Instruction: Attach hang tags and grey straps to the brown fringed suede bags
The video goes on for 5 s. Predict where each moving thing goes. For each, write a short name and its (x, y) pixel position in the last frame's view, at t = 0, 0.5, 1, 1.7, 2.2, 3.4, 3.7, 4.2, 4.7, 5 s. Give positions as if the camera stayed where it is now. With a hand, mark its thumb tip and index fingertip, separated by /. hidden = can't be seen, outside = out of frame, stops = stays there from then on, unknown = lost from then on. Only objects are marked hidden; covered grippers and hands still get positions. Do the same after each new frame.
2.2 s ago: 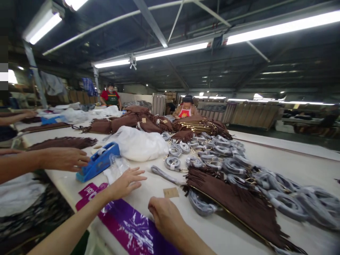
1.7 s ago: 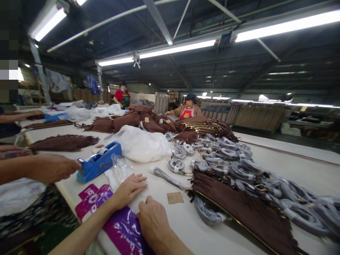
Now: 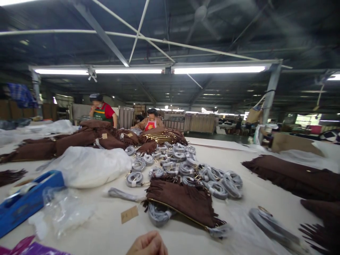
brown fringed suede bag: (181, 201) (181, 201) (184, 199) (177, 199) (173, 197) (176, 197) (178, 198) (179, 197) (183, 198) (185, 198)
coiled grey strap with gold clasp: (135, 179) (135, 179) (135, 179) (135, 179) (135, 179) (135, 179) (135, 178) (141, 180) (146, 181) (150, 183)

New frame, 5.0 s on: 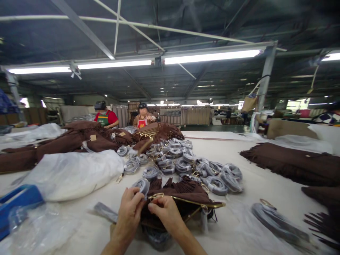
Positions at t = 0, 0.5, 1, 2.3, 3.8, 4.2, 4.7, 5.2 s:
brown fringed suede bag: (180, 203) (180, 206) (175, 210) (173, 213) (174, 212) stops
coiled grey strap with gold clasp: (141, 188) (142, 194) (140, 197) (134, 203) (135, 199) (133, 201) (133, 202) (137, 199)
left hand: (141, 198)/(145, 202) (148, 205)/(156, 206) (145, 194)/(144, 201) (158, 207)/(157, 216) (148, 202)/(149, 213) (147, 204)/(148, 215) (147, 205)/(147, 216) (143, 201)/(148, 201)
right hand: (150, 206)/(150, 213) (150, 208)/(156, 204) (157, 195)/(161, 195) (153, 195)/(158, 204) (153, 202)/(151, 207) (153, 203)/(150, 209) (152, 203)/(150, 212) (156, 199)/(152, 203)

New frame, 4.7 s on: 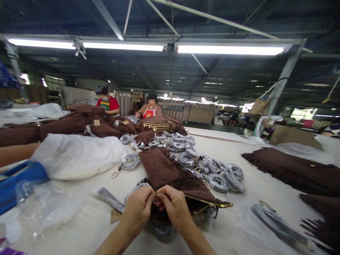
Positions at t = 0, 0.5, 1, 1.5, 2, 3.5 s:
brown fringed suede bag: (183, 205) (185, 204) (177, 202) (177, 202) (184, 207) (181, 209)
coiled grey strap with gold clasp: (139, 189) (143, 187) (136, 193) (176, 240) (187, 253) hidden
left hand: (153, 194)/(152, 204) (149, 189)/(153, 190) (125, 201)/(134, 199) (157, 233)/(181, 238) (157, 194)/(158, 201) (154, 208)/(162, 214)
right hand: (158, 193)/(156, 201) (162, 190)/(158, 193) (157, 227)/(157, 234) (189, 224)/(165, 224) (203, 241)/(185, 250) (232, 222)/(222, 211)

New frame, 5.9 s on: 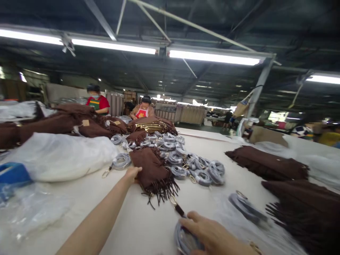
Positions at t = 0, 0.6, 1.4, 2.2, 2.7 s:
brown fringed suede bag: (151, 170) (132, 186) (137, 192) (134, 189) (140, 188)
coiled grey strap with gold clasp: (188, 237) (193, 190) stops
left hand: (144, 166)/(144, 169) (125, 171)/(136, 170) (123, 208)/(137, 201) (153, 216)/(153, 217) (119, 203)/(118, 207)
right hand: outside/(180, 229) (202, 202)/(191, 197) (180, 224)/(172, 212) (160, 211)/(158, 211) (171, 205)/(167, 207)

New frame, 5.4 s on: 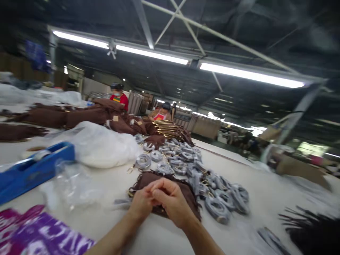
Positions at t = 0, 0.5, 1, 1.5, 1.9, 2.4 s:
right hand: (150, 192)/(148, 194) (216, 227)/(203, 230) (236, 237)/(223, 229) (196, 231)/(188, 229) (192, 220)/(189, 226) (186, 211)/(184, 221)

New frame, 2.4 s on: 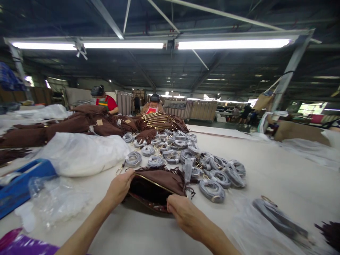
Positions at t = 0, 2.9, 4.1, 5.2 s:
coiled grey strap with gold clasp: (211, 191) (211, 191) (212, 187) (156, 161)
left hand: (132, 175)/(135, 178) (182, 190)/(182, 195) (206, 189)/(211, 192) (154, 157)/(153, 159)
right hand: (170, 203)/(169, 213) (187, 193)/(183, 191) (166, 199)/(161, 191) (170, 203)/(170, 204)

